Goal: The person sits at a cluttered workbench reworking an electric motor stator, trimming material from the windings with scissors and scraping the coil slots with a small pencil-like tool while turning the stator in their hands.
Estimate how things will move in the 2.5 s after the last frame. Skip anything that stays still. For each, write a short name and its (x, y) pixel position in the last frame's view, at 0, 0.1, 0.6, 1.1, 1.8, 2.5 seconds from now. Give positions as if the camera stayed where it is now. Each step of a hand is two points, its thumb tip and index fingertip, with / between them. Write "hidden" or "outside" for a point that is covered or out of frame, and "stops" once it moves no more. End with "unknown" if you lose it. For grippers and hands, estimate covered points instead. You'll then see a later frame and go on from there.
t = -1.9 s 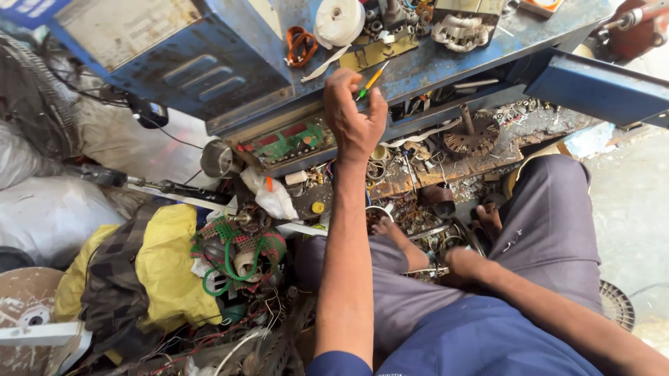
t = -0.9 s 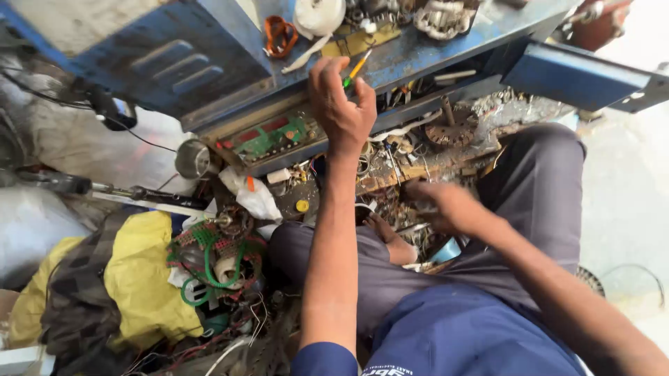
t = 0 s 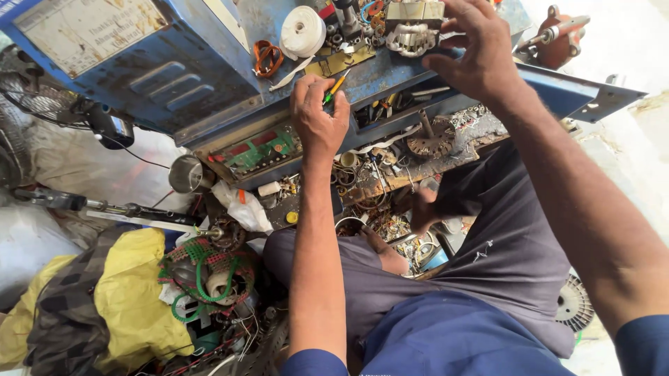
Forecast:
motor stator with white-wrapped windings: (414, 21) (414, 21) (414, 21) (414, 21) (444, 3) (441, 21)
small yellow and green screwdriver: (337, 86) (334, 85) (334, 90) (349, 87) (400, 72) (406, 72)
left hand: (340, 94)/(330, 81) (338, 94)/(329, 81) (337, 101)/(323, 80) (348, 95)/(345, 91) (399, 78)/(396, 72) (406, 81)/(402, 74)
right hand: (427, 59)/(436, 4) (426, 57)/(434, 5) (430, 52)/(436, 8) (433, 80)/(445, 50) (431, 76)/(445, 36) (441, 80)/(454, 68)

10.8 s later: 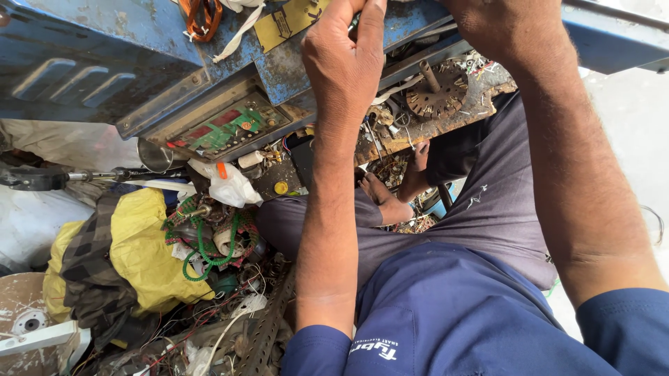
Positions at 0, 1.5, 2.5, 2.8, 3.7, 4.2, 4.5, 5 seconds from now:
small yellow and green screwdriver: (354, 21) (366, 21) (462, 24) (454, 14) (458, 5) stops
left hand: outside/(376, 4) (366, 31)/(362, 16) outside outside outside stops

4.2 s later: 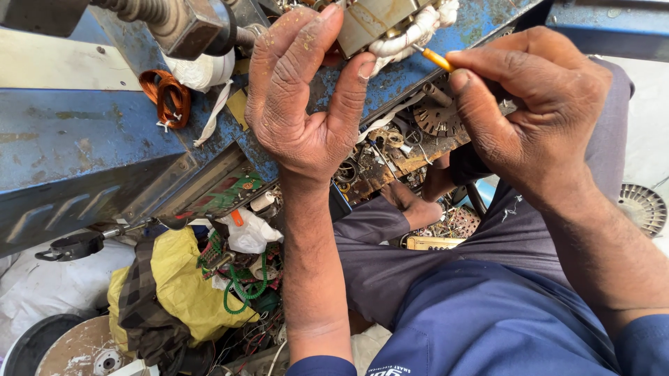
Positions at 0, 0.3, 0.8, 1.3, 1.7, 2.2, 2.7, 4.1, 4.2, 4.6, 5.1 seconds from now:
small yellow and green screwdriver: (438, 61) (430, 63) (432, 60) (429, 59) (429, 60) (422, 57) (421, 51) (414, 61) (415, 63) (424, 74) (436, 69)
left hand: (370, 55)/(331, 18) (371, 59)/(329, 22) (371, 59)/(332, 21) (373, 57)/(334, 23) (370, 61)/(332, 26) (370, 61)/(332, 26) (373, 57)/(334, 21) (375, 66)/(340, 30) (373, 66)/(338, 31) (371, 64)/(336, 31) (366, 68)/(333, 36)
right hand: (463, 78)/(459, 65) (462, 78)/(458, 64) (461, 76)/(455, 63) (459, 75)/(453, 64) (456, 75)/(453, 63) (456, 75)/(448, 63) (446, 63)/(440, 50) (416, 89)/(432, 71) (419, 90)/(435, 76) (444, 93)/(449, 83) (458, 92)/(467, 80)

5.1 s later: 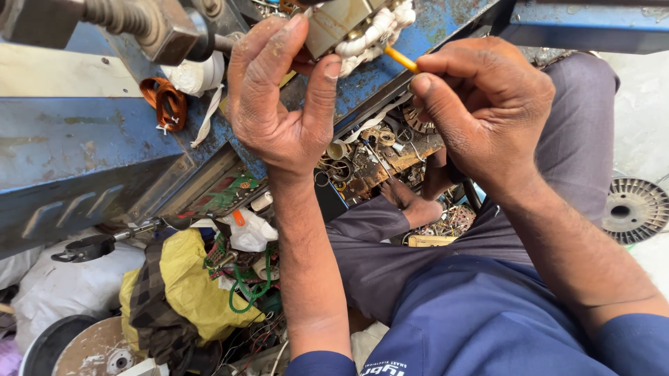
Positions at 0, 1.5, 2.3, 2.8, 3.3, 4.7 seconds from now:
motor stator with white-wrapped windings: (355, 25) (350, 29) (341, 25) (343, 27) (442, 198) (658, 182)
small yellow and green screwdriver: (402, 60) (390, 65) (446, 47) (406, 9) hidden hidden
left hand: (335, 60)/(298, 30) (328, 64)/(292, 36) (338, 72)/(283, 24) (335, 63)/(283, 21) (380, 223)/(358, 188) (503, 97)/(505, 97)
right hand: (424, 80)/(432, 68) (422, 78)/(421, 72) (483, 72)/(483, 57) (415, 28)/(417, 20) (466, 112)/(428, 90) (648, 184)/(634, 131)

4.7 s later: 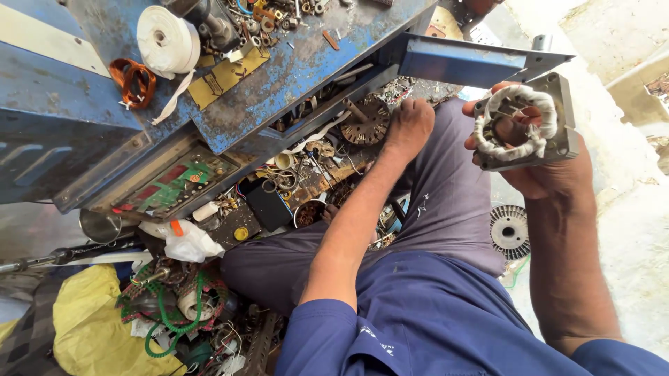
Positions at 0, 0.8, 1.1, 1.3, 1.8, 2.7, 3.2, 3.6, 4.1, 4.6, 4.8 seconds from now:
motor stator with white-wrapped windings: (523, 123) (369, 97) (336, 83) (329, 73) (318, 71) (318, 84) (322, 80) stops
small yellow and green screwdriver: hidden (294, 207) (229, 157) (267, 106) (255, 104) (254, 109) (274, 114) (270, 115) (257, 98) (258, 101) (249, 97)
left hand: (423, 119)/(424, 119) (305, 217)/(308, 204) (256, 153)/(244, 137) (282, 98)/(274, 81) (281, 90)/(266, 78) (272, 93)/(259, 85) (291, 97)/(278, 85) (280, 95)/(269, 85) (270, 91)/(268, 88) (281, 99)/(273, 86) (261, 101)/(259, 89)
right hand: (517, 124)/(501, 92) (383, 91)/(333, 70) (351, 70)/(293, 55) (326, 61)/(288, 46) (317, 59)/(277, 46) (309, 73)/(282, 56) (315, 72)/(284, 55) (313, 75)/(285, 56) (315, 70)/(287, 55) (324, 70)/(287, 59) (318, 71)/(284, 63)

